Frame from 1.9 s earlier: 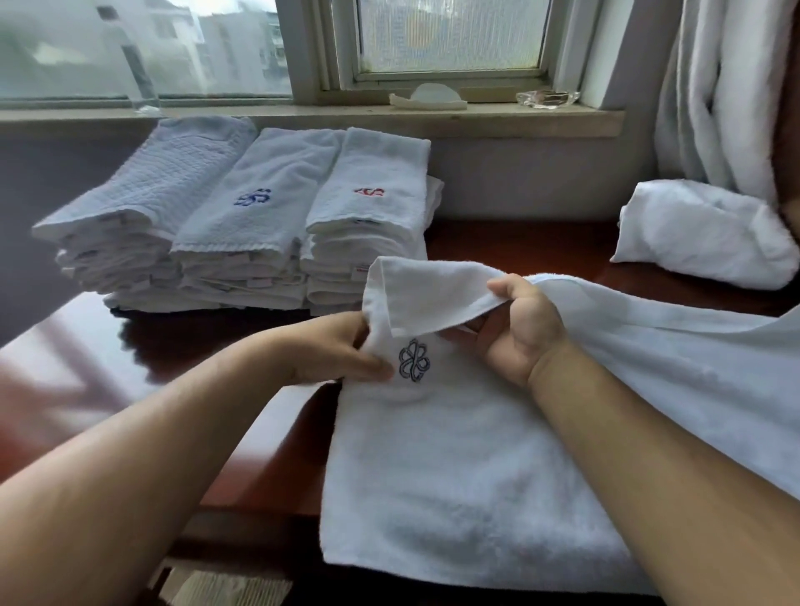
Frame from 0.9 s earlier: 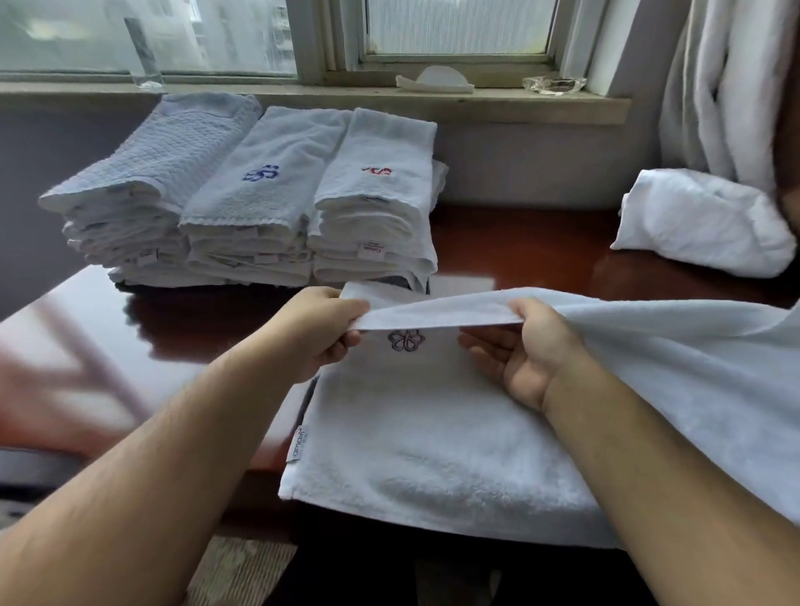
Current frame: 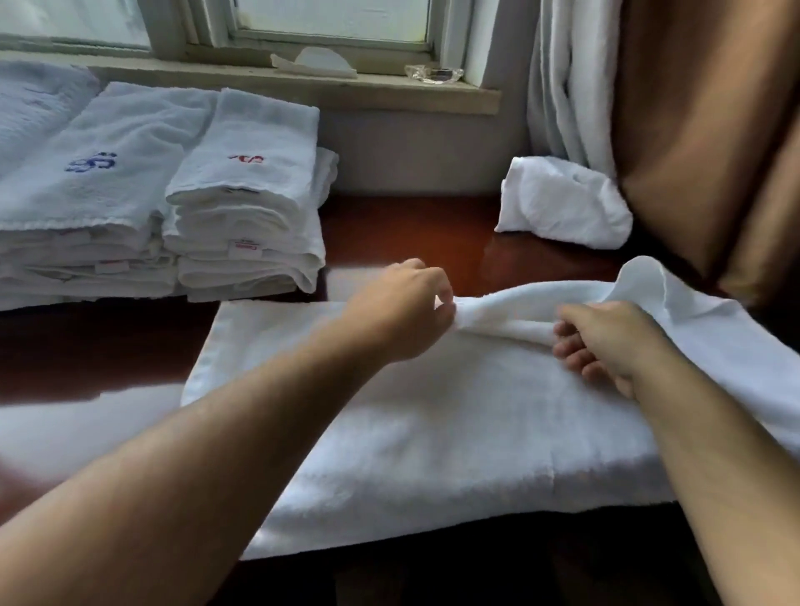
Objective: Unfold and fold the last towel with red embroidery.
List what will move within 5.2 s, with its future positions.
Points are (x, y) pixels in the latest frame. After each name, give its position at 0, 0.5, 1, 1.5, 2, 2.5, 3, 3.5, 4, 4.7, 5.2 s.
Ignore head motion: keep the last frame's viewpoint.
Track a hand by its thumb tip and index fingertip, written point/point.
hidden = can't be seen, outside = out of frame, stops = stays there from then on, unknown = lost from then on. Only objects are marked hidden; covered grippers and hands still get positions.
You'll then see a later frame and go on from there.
white towel with purple embroidery: (525, 406) (492, 408) (466, 403) (476, 431) (477, 434) (466, 421) (469, 416) (470, 424) (457, 433) (516, 385) (503, 384)
left hand: (455, 300)/(450, 298) (508, 306)/(504, 281) (473, 292)/(491, 269) (527, 322)/(531, 318) (543, 315)/(556, 303) (547, 362)/(546, 315) (540, 335)/(538, 341) (566, 348)/(553, 362) (512, 365)/(542, 328) (190, 371)/(247, 349) (257, 344)/(259, 308)
right hand: (560, 318)/(556, 337) (592, 262)/(605, 298) (638, 236)/(630, 237) (673, 270)/(672, 269) (688, 282)/(696, 285) (741, 308)/(746, 309) (762, 316)/(769, 293) (764, 321)/(791, 286) (615, 305)/(661, 302) (315, 351)/(325, 316) (310, 350)/(323, 310)

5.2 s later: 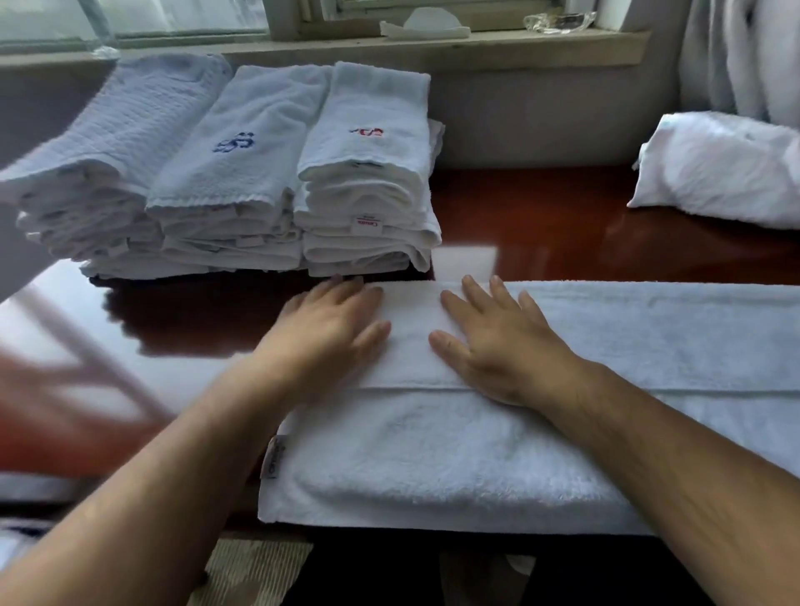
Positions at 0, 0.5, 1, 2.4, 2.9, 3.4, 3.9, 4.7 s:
white towel with purple embroidery: (662, 390) (671, 410) (714, 448) (584, 347) (616, 339) (640, 362) (647, 358) (618, 373)
left hand: (382, 320)/(380, 284) (376, 414)/(369, 403) (354, 540)/(372, 461) (543, 320)/(535, 295) (631, 289)/(594, 293) (769, 306)/(720, 302) (776, 284)/(726, 292) (745, 295)/(732, 291)
right hand: (434, 330)/(442, 290) (422, 369)/(432, 363) (476, 520)/(451, 461) (613, 343)/(616, 326) (754, 296)/(792, 294) outside outside outside

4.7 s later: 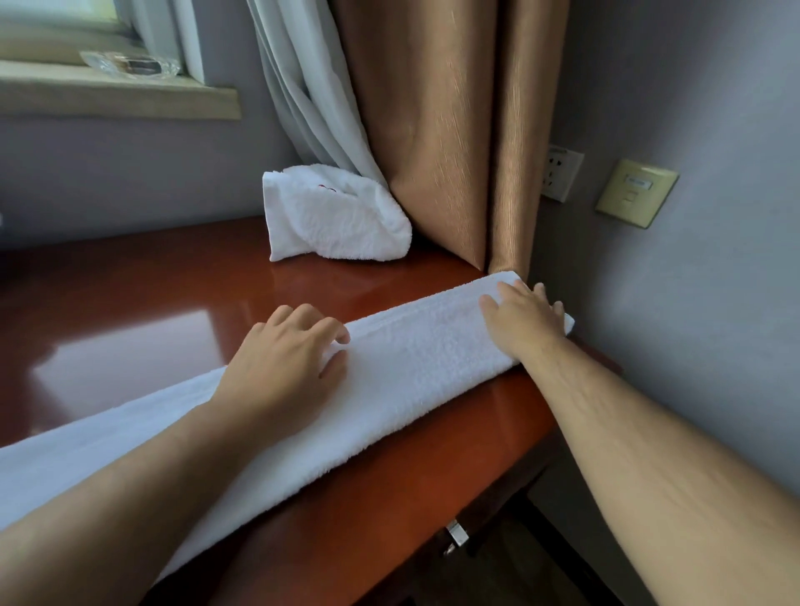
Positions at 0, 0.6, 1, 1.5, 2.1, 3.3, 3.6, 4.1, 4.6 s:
white towel with purple embroidery: (288, 450) (276, 464) (270, 434) (124, 506) outside outside outside hidden hidden
left hand: (343, 348)/(345, 339) (356, 365)/(360, 331) (301, 315)/(328, 334) outside outside outside/(4, 453) outside unknown
right hand: (490, 297)/(495, 295) (524, 292)/(520, 299) (493, 253)/(489, 261) outside outside (254, 354)/(314, 343) (158, 398)/(128, 444) unknown

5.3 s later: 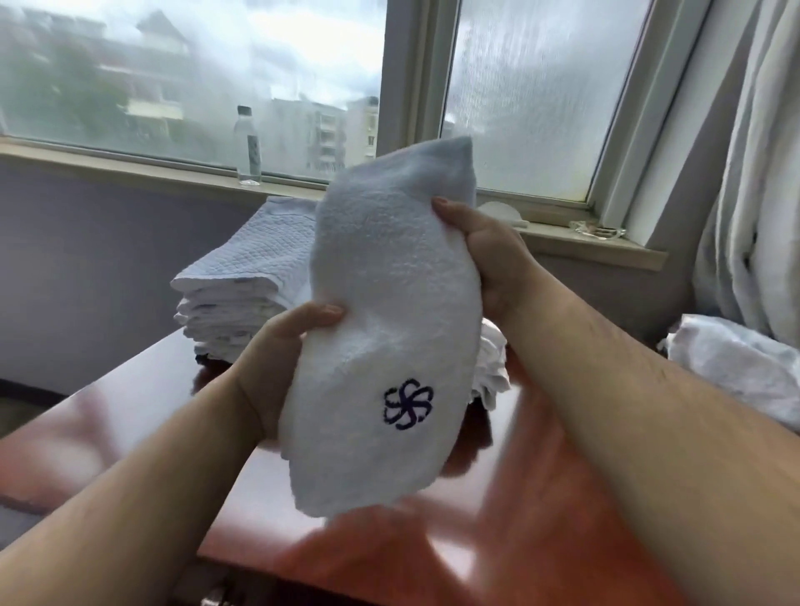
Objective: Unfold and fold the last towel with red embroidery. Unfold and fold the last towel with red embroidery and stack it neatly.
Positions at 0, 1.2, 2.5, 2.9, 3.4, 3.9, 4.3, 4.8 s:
white towel with purple embroidery: (388, 325) (247, 225) (278, 222) (472, 220) stops
white towel with red embroidery: (738, 369) (738, 369) (738, 369) (738, 369) (738, 369) (729, 359) (677, 344) (769, 347)
left hand: (351, 332)/(387, 336) (234, 241)/(225, 264) (294, 247)/(269, 224) (493, 281)/(491, 264) (603, 395)/(612, 381) (590, 383)/(609, 366) (633, 411)/(573, 341) (731, 285)/(704, 297)
right hand: (429, 211)/(406, 222) (308, 215)/(300, 210) (308, 213)/(317, 222) (544, 296)/(543, 305) (669, 378)/(716, 370) (663, 353)/(666, 370) (716, 299)/(683, 317) unknown

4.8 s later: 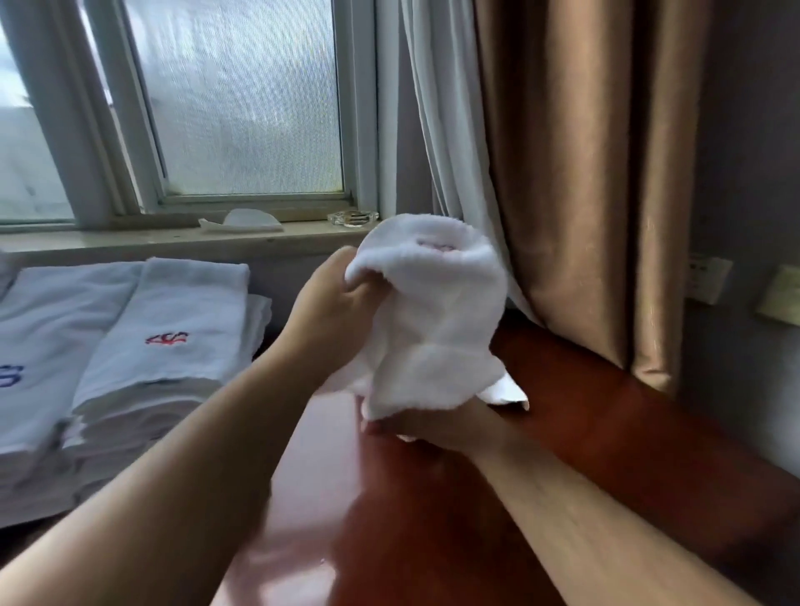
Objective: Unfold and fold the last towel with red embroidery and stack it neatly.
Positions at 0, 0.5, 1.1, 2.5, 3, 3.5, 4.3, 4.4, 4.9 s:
white towel with red embroidery: (431, 319) (398, 335) (439, 385) (450, 451) (459, 448) (427, 464) (409, 469) (402, 468) (382, 462)
left hand: (385, 269)/(381, 283) (374, 366)/(378, 357) (377, 318)/(375, 285) (390, 408)/(356, 401) (415, 400)/(423, 374) (528, 487)/(498, 425) (498, 415)/(460, 417) (495, 419)/(462, 421) (481, 429)/(467, 379)

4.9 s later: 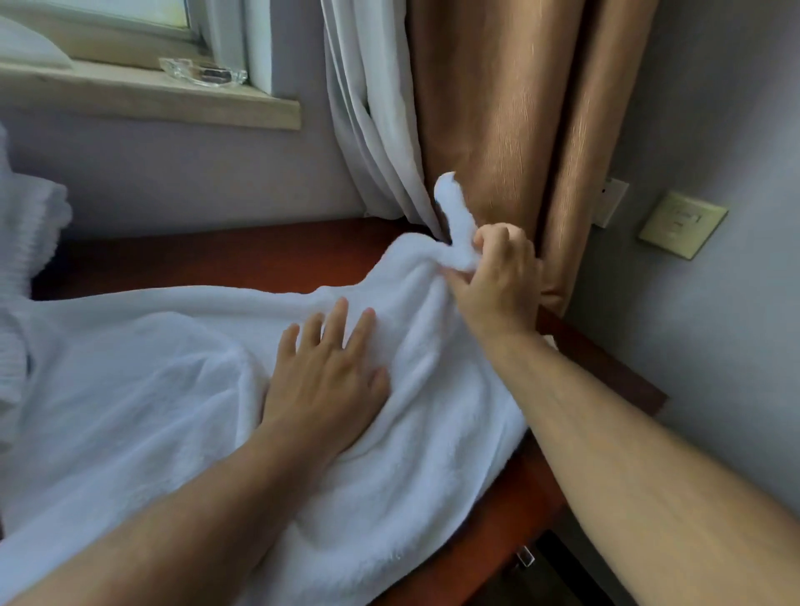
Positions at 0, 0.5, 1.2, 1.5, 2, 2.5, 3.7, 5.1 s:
white towel with red embroidery: (256, 412) (274, 409) (287, 423) (275, 422) (290, 408) (315, 411) (352, 432) (372, 477)
left hand: (382, 364)/(366, 305) (388, 359)/(352, 345) (437, 405)/(437, 364) (433, 405)/(432, 364) (434, 405)/(435, 365) (416, 382)/(427, 355) (101, 421)/(124, 372) (99, 503)/(94, 471)
right hand: (448, 267)/(478, 241) (495, 311)/(535, 310) (533, 325)/(506, 332) (496, 306)/(459, 325) (625, 365)/(625, 355) (487, 335)/(506, 323) (212, 342)/(225, 329) (259, 398)/(258, 401)

